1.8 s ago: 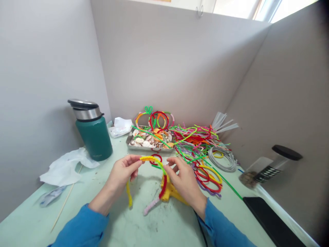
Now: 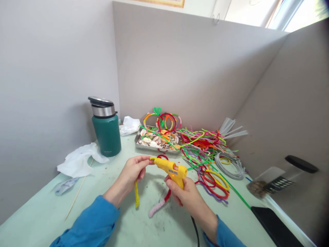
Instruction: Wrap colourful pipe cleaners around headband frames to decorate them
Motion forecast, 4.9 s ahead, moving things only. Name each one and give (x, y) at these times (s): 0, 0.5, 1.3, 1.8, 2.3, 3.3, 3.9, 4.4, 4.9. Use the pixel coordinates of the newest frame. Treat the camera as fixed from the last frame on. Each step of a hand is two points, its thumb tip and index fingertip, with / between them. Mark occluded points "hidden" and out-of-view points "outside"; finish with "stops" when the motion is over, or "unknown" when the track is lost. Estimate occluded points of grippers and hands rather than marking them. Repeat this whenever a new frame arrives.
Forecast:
headband wrapped in colourful pipe cleaners: (152, 159) (152, 159) (153, 160) (153, 159) (152, 159) (157, 161) (158, 163) (157, 165) (156, 166)
yellow hot glue gun: (173, 171) (172, 171) (173, 171) (174, 171) (173, 172) (185, 173) hidden hidden hidden
right hand: (167, 180)/(167, 184) (166, 181)/(169, 186) (166, 180)/(168, 186) (167, 180)/(168, 184) (166, 182)/(167, 183) (180, 181)/(183, 181) (163, 162)/(161, 161) (160, 162)/(159, 165) (159, 164)/(158, 167)

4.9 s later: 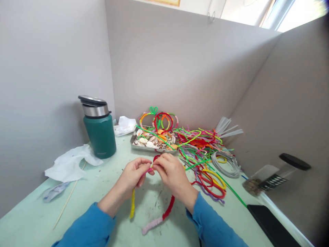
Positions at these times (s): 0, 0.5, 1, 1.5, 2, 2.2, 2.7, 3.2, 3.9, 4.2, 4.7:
headband wrapped in colourful pipe cleaners: (152, 167) (153, 166) (156, 161) (157, 160) (158, 159) (158, 159) (158, 163) (160, 164) (161, 160) (161, 161) (162, 157)
left hand: (153, 162)/(152, 163) (152, 163)/(152, 165) (150, 160)/(149, 161) (149, 160)/(146, 164) (151, 162)/(147, 160) (150, 162)/(146, 163) (154, 165)/(153, 159) (157, 168)/(154, 158) (154, 164)/(151, 165) stops
right hand: (155, 166)/(154, 168) (158, 162)/(154, 162) (168, 175)/(168, 169) (170, 172)/(168, 168) (172, 171)/(171, 168) (172, 171)/(171, 168) (172, 172)/(170, 167) (174, 171)/(169, 166) (174, 170)/(170, 168) (175, 170)/(171, 173) (176, 168)/(173, 166)

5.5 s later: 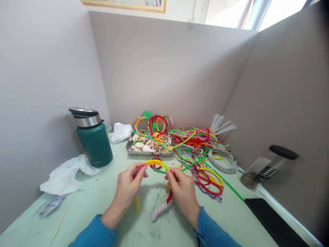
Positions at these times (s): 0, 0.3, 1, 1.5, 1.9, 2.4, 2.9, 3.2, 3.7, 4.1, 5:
headband wrapped in colourful pipe cleaners: (154, 163) (155, 163) (159, 161) (164, 174) (165, 180) (167, 178) (163, 175) (162, 177) (156, 169) (154, 162) (152, 167)
left hand: (146, 167)/(145, 165) (147, 167)/(146, 163) (147, 167)/(149, 166) (149, 175)/(153, 174) (149, 176)/(156, 175) (153, 182)/(161, 176) (152, 182)/(158, 169) (149, 176)/(156, 175) (146, 172)/(146, 175) (144, 164)/(146, 161) (150, 170)/(150, 161)
right hand: (169, 172)/(166, 174) (168, 172)/(165, 173) (173, 170)/(172, 163) (181, 171)/(174, 162) (183, 168)/(176, 159) (181, 169)/(174, 159) (181, 170)/(172, 161) (180, 172)/(170, 164) (170, 173)/(166, 166) (170, 175)/(169, 161) (166, 179)/(161, 169)

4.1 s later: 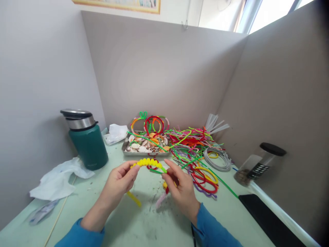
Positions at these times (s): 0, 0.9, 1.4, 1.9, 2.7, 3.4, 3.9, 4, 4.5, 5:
headband wrapped in colourful pipe cleaners: (149, 163) (147, 167) (147, 168) (147, 168) (148, 169) (145, 169) stops
yellow hot glue gun: (167, 185) (167, 185) (167, 185) (167, 185) (167, 185) (177, 181) (170, 179) (169, 180) (170, 183) (170, 182)
left hand: (139, 165)/(141, 162) (145, 171)/(145, 162) (145, 171)/(146, 163) (145, 170)/(145, 164) (145, 171)/(146, 170) (142, 171)/(144, 170) (144, 173)/(145, 169) (144, 173)/(145, 169) stops
right hand: (165, 175)/(164, 161) (162, 179)/(157, 170) (162, 178)/(157, 170) (163, 177)/(158, 170) (162, 177)/(157, 170) (184, 193)/(181, 183) (168, 189)/(168, 190) (167, 191)/(166, 192) (167, 195)/(166, 191) (167, 193)/(167, 194)

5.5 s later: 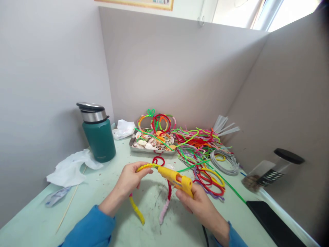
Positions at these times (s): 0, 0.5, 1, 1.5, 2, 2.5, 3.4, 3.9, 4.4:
right hand: (176, 190)/(175, 194) (176, 190)/(174, 193) (177, 191)/(177, 197) (178, 192)/(177, 198) (176, 192)/(173, 192) (177, 192)/(175, 195) (175, 194)/(177, 197) (175, 193)/(174, 195) (176, 193)/(169, 187)

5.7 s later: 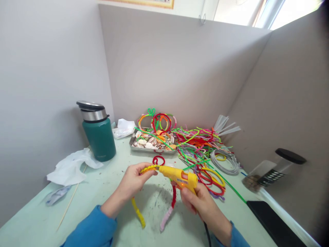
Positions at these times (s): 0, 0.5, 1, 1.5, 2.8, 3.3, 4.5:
headband wrapped in colourful pipe cleaners: (153, 167) (154, 166) (153, 166) (155, 166) (160, 165) (161, 165) (160, 175)
yellow hot glue gun: (181, 178) (179, 179) (179, 180) (176, 187) stops
left hand: (156, 170)/(157, 168) (154, 169)/(155, 162) (153, 167)/(154, 165) (153, 167)/(155, 168) (157, 171)/(155, 162) (155, 168)/(156, 168) (149, 164)/(151, 163)
right hand: (181, 188)/(175, 192) (178, 185)/(176, 181) (183, 187)/(182, 183) (175, 181)/(175, 174) (172, 171)/(168, 170) (173, 172)/(170, 171) (181, 170)/(173, 164)

